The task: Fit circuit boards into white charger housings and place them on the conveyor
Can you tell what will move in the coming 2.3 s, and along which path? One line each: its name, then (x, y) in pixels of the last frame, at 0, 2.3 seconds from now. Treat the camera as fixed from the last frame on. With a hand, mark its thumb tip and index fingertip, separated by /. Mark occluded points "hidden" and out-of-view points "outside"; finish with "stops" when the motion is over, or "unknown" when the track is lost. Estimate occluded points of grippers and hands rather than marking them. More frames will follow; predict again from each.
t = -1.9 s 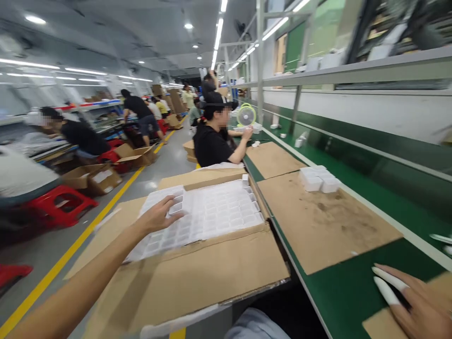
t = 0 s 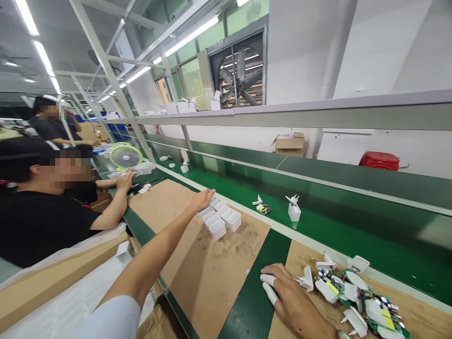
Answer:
bunch of white charger housings: (213, 203) (206, 214)
right hand: (272, 284)/(260, 283) (273, 301)/(263, 291)

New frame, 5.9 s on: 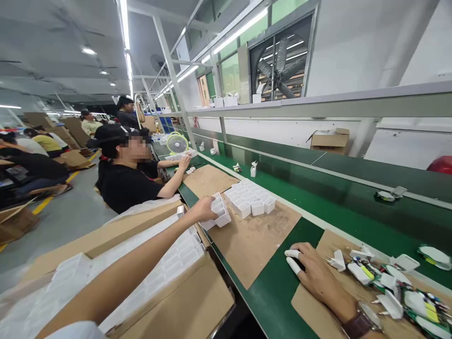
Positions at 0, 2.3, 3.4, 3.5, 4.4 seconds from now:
bunch of white charger housings: (217, 212) (226, 203) stops
bunch of white charger housings: hidden hidden (228, 218) (227, 218) (233, 206)

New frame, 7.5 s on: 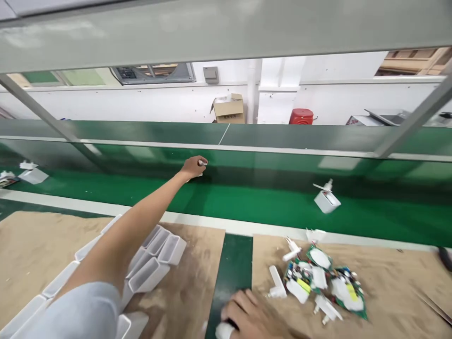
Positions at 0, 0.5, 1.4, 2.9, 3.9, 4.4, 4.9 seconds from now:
circuit board with white plug: (201, 164) (319, 253) hidden hidden hidden hidden hidden
circuit board with white plug: hidden hidden (280, 298) outside outside outside outside
left hand: (209, 167)/(208, 164) (315, 244)/(300, 229) outside outside/(294, 324) outside outside outside

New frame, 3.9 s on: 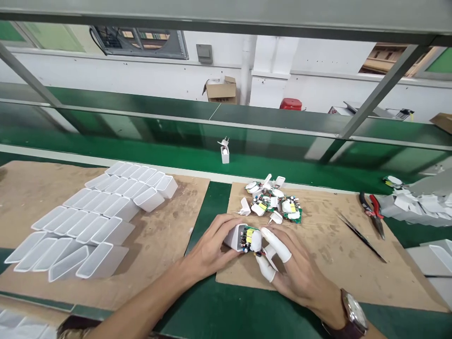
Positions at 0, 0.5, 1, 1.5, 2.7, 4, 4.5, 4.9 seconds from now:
left hand: (241, 247)/(245, 223) (243, 248)/(248, 225) (245, 251)/(248, 226) (247, 252)/(249, 226) stops

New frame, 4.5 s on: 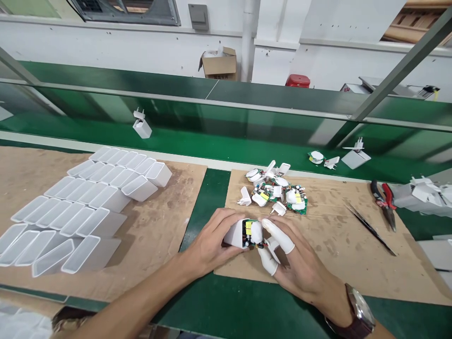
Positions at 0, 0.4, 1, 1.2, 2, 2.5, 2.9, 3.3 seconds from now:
white charger housing: (236, 234) (236, 234) (241, 235) (237, 239) (234, 235) (239, 234) (240, 232) (245, 233)
circuit board with white plug: (253, 233) (252, 234) (240, 231) (239, 235) (237, 231) (238, 233) (238, 231) (242, 211)
left hand: (247, 246)/(249, 219) (248, 248)/(250, 219) (240, 248)/(252, 220) (238, 246)/(248, 220) (241, 255)/(223, 200) (233, 237)/(232, 208) (234, 238)/(235, 214) (247, 258)/(237, 217)
right hand: (269, 251)/(266, 223) (267, 250)/(263, 224) (267, 243)/(254, 230) (256, 247)/(242, 236) (251, 245)/(235, 238) (250, 243)/(236, 229) (250, 243)/(240, 231) (258, 229)/(251, 220)

